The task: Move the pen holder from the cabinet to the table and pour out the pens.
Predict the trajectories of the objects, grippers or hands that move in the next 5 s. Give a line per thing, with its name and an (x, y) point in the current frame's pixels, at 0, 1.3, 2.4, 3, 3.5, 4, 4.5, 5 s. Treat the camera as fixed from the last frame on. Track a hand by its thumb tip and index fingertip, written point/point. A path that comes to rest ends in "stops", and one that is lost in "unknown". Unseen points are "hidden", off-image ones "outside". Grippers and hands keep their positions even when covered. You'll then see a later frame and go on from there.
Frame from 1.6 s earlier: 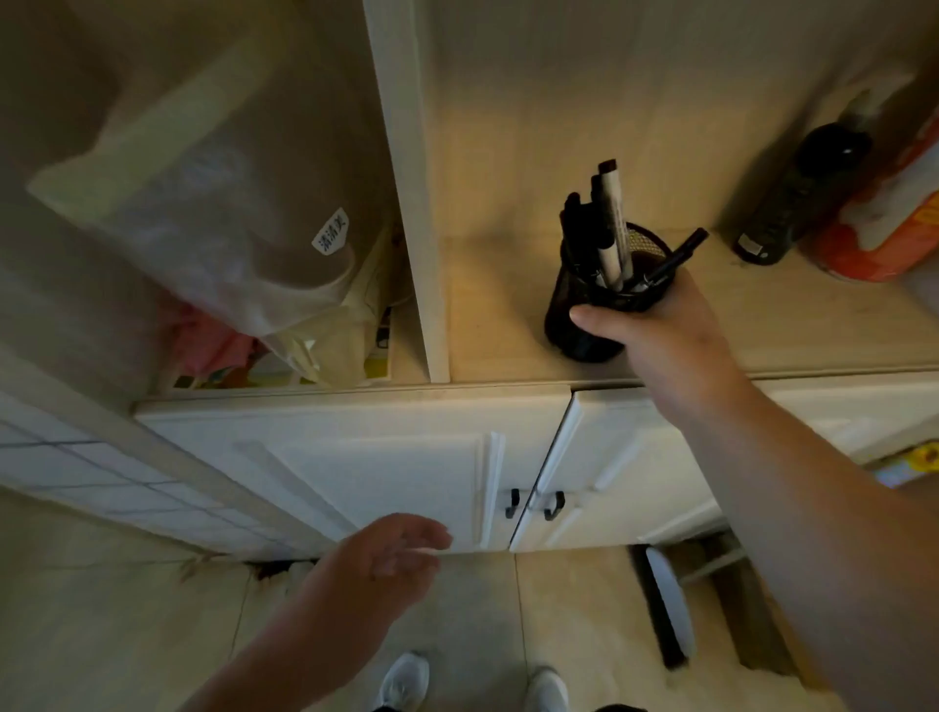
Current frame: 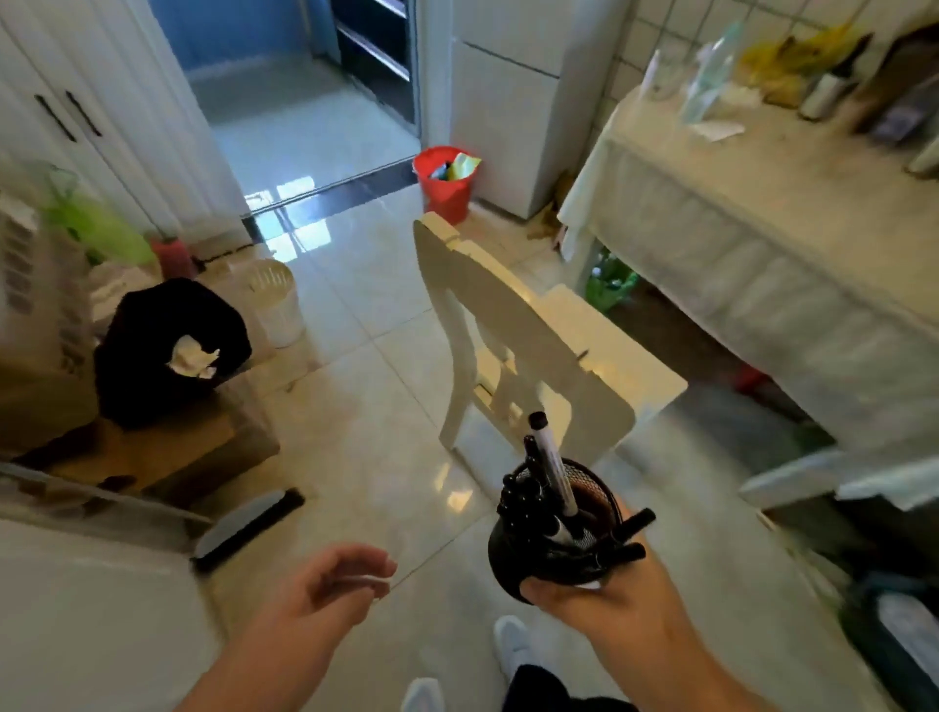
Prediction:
black mesh pen holder: (550, 540) outside outside outside outside outside outside (887, 156)
bunch of black and white pens: (549, 506) outside outside outside outside outside (921, 200) (860, 171)
left hand: (364, 597)/(386, 569) (815, 617)/(862, 616) outside outside outside/(934, 228) outside (860, 174)/(887, 165) (809, 143)/(818, 144)
right hand: (510, 635)/(519, 553) outside outside outside outside outside (933, 197)/outside (865, 169)/(884, 169)

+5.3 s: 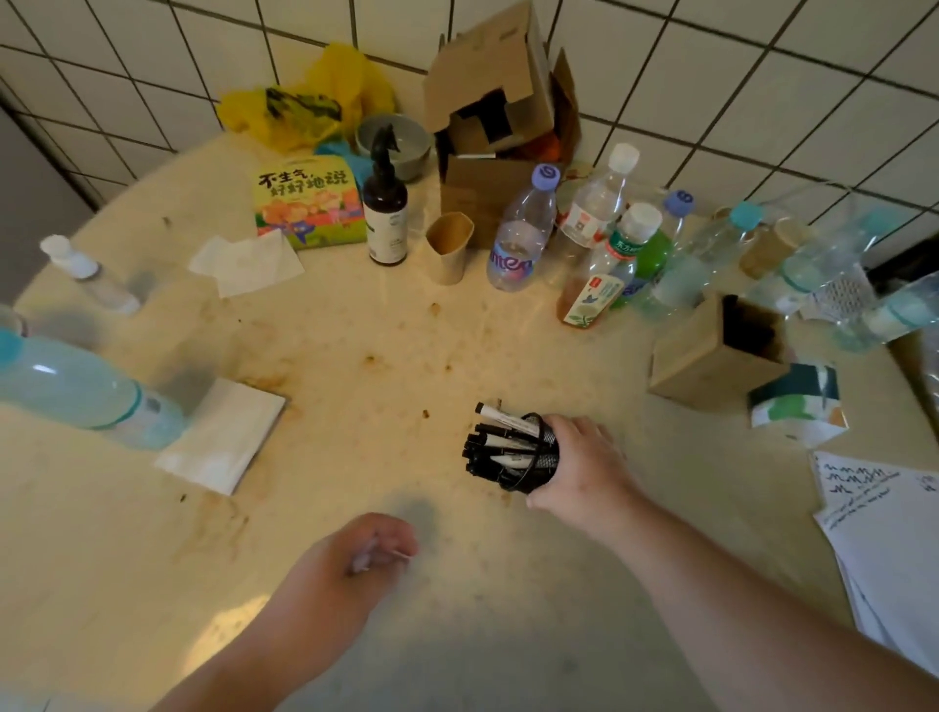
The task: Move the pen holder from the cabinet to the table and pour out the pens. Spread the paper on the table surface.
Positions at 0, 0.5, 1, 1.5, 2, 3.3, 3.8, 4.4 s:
black mesh pen holder: (534, 454) (524, 455) (530, 460) (567, 470) (624, 485) (624, 470) stops
bunch of black and white pens: (500, 449) (486, 451) (482, 455) (491, 459) (503, 471) stops
white marker with black cap: hidden (476, 416) (476, 416) (498, 365) stops
left hand: (393, 571)/(420, 540) (384, 581)/(413, 564) (385, 597)/(412, 578) (393, 598)/(419, 586) (410, 585)/(440, 572) (516, 666)/(558, 651) outside outside
right hand: (527, 495)/(537, 421) (520, 476)/(524, 423) (523, 483)/(539, 419) (566, 497)/(576, 438) (609, 519)/(632, 441) outside/(686, 690) outside outside

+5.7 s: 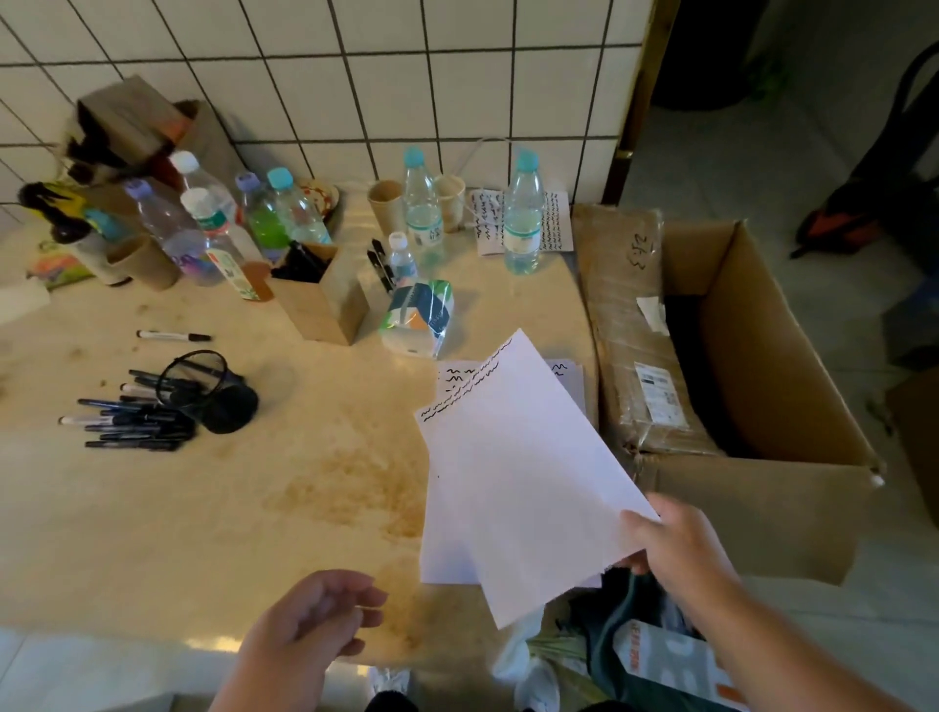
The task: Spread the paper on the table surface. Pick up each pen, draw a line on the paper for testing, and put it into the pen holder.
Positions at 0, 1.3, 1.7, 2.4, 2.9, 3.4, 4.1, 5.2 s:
white paper sheet with two rows of squiggles: (528, 473) (240, 450) (151, 418) (4, 409) (23, 455) outside (5, 558) outside
left hand: (350, 619)/(369, 598) (57, 559)/(76, 537) outside/(7, 481) outside outside outside outside/(5, 500) (41, 495)/(57, 445)
right hand: (630, 514)/(623, 524) (303, 540)/(301, 508) (198, 505)/(206, 475) (67, 509)/(77, 476) (92, 421)/(93, 407) (61, 543)/(36, 518) (110, 531)/(145, 502) (134, 438)/(127, 435)

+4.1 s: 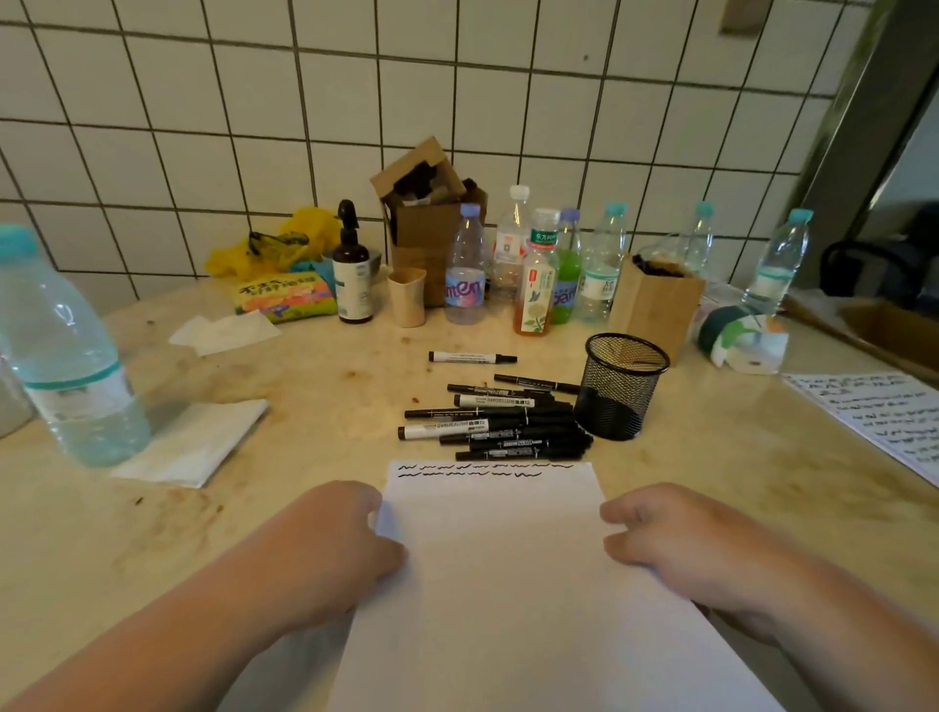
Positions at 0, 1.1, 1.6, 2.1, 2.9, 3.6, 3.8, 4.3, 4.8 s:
white paper sheet with two rows of squiggles: (521, 580) (493, 549) stops
black marker pen: (516, 454) (506, 449) (492, 403) (522, 432) (510, 403) (465, 435) (465, 434) (466, 436) (507, 411)
left hand: (389, 543)/(372, 533) (430, 521)/(421, 455) (439, 478)/(429, 444) (440, 448)/(422, 493) (391, 393)/(372, 428) (393, 416)/(372, 445) (389, 406)/(368, 448) (391, 405)/(370, 446) (390, 404)/(392, 422)
right hand: (601, 550)/(597, 519) (524, 444)/(523, 436) (475, 418)/(468, 422) (506, 414)/(500, 436) (481, 395)/(470, 409) (435, 430)/(427, 443) (434, 431)/(427, 441) (434, 434)/(427, 444) (477, 403)/(468, 413)

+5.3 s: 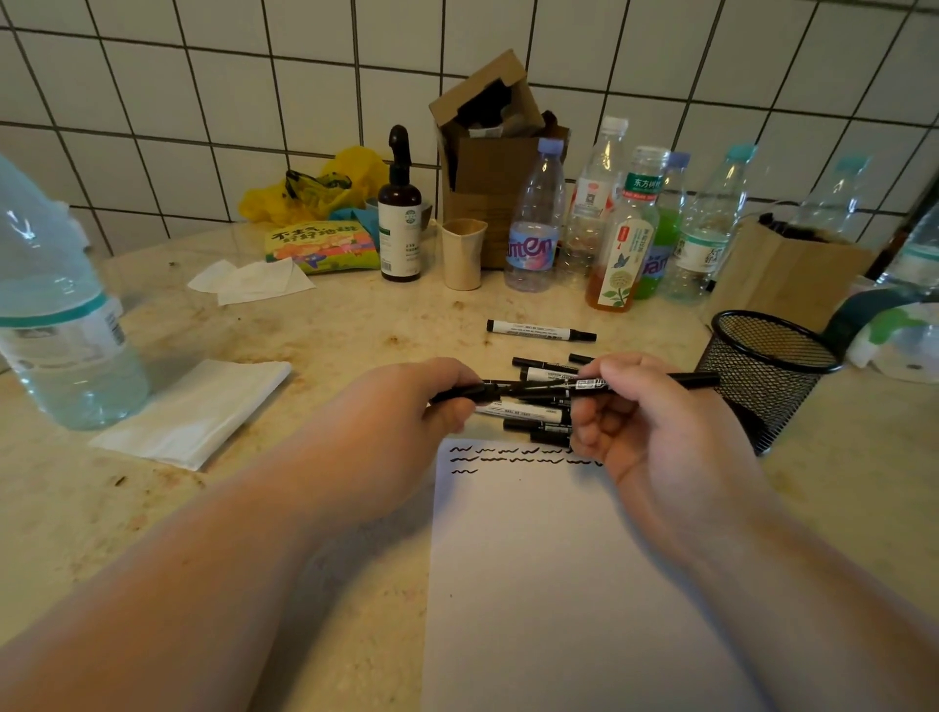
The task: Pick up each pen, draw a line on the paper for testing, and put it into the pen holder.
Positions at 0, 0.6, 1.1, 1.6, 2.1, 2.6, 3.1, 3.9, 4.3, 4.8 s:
black marker pen: (605, 386) (578, 392) (581, 390) (593, 369) (885, 293) (818, 338) (765, 374) stops
black marker pen: (598, 448) (598, 448) (598, 448) (598, 448) (598, 448) (598, 448) (604, 446) (605, 392) (623, 427) (605, 427)
left hand: (468, 390)/(494, 393) (495, 404)/(520, 394) (497, 398)/(515, 432) (505, 409)/(504, 424) (484, 422)/(484, 449) (464, 411)/(471, 443) (465, 404)/(465, 439) (545, 455)/(533, 440) (541, 455)/(518, 500) (464, 381)/(457, 427)
right hand: (596, 368)/(578, 375) (581, 375)/(562, 378) (585, 377)/(558, 386) (607, 344)/(573, 356) (883, 262)/(838, 280) (751, 289)/(773, 257) (608, 451)/(608, 437) (577, 400)/(574, 395) (594, 410)/(600, 440) (555, 398)/(549, 434)

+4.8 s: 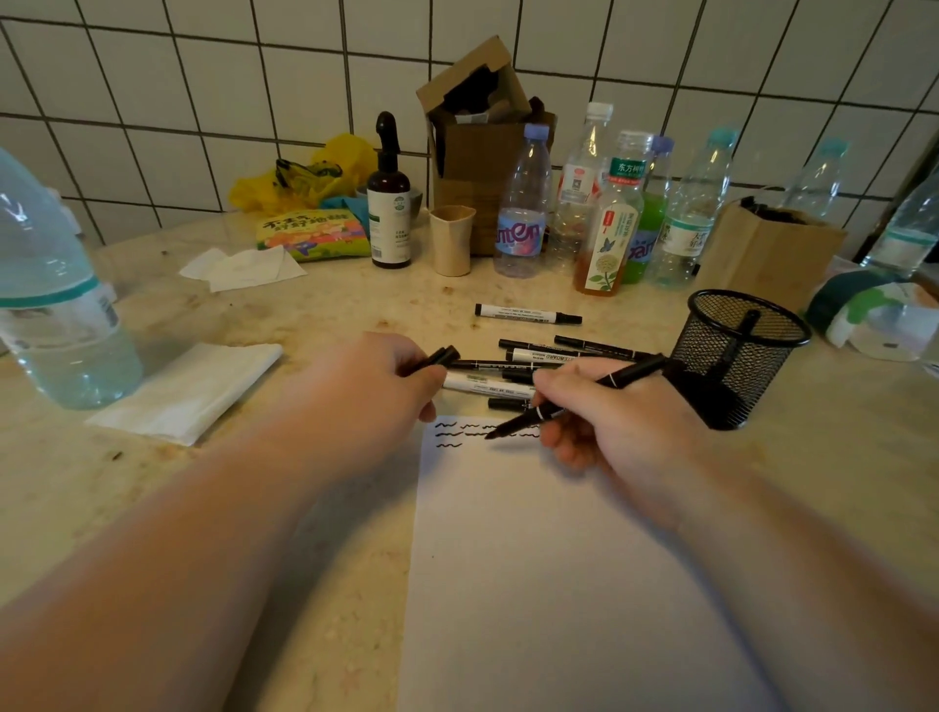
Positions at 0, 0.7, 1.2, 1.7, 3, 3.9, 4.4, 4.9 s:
black marker pen: (580, 398) (556, 411) (568, 407) (614, 364) (570, 363) (736, 294) (755, 347) (755, 347)
black marker pen: (555, 409) (555, 409) (555, 409) (555, 409) (555, 409) (555, 409) (553, 408) (556, 354)
left hand: (447, 358)/(440, 402) (452, 373)/(447, 412) (453, 374)/(448, 410) (463, 389)/(471, 395) (488, 372)/(492, 418) (479, 380)/(468, 403) (473, 390)/(470, 411) (473, 395)/(473, 410)
right hand: (534, 372)/(528, 406) (510, 402)/(504, 422) (526, 398)/(524, 423) (575, 342)/(561, 359) (579, 340)/(546, 355) (735, 266)/(750, 228) (580, 408)/(568, 390) (582, 376)/(564, 360)

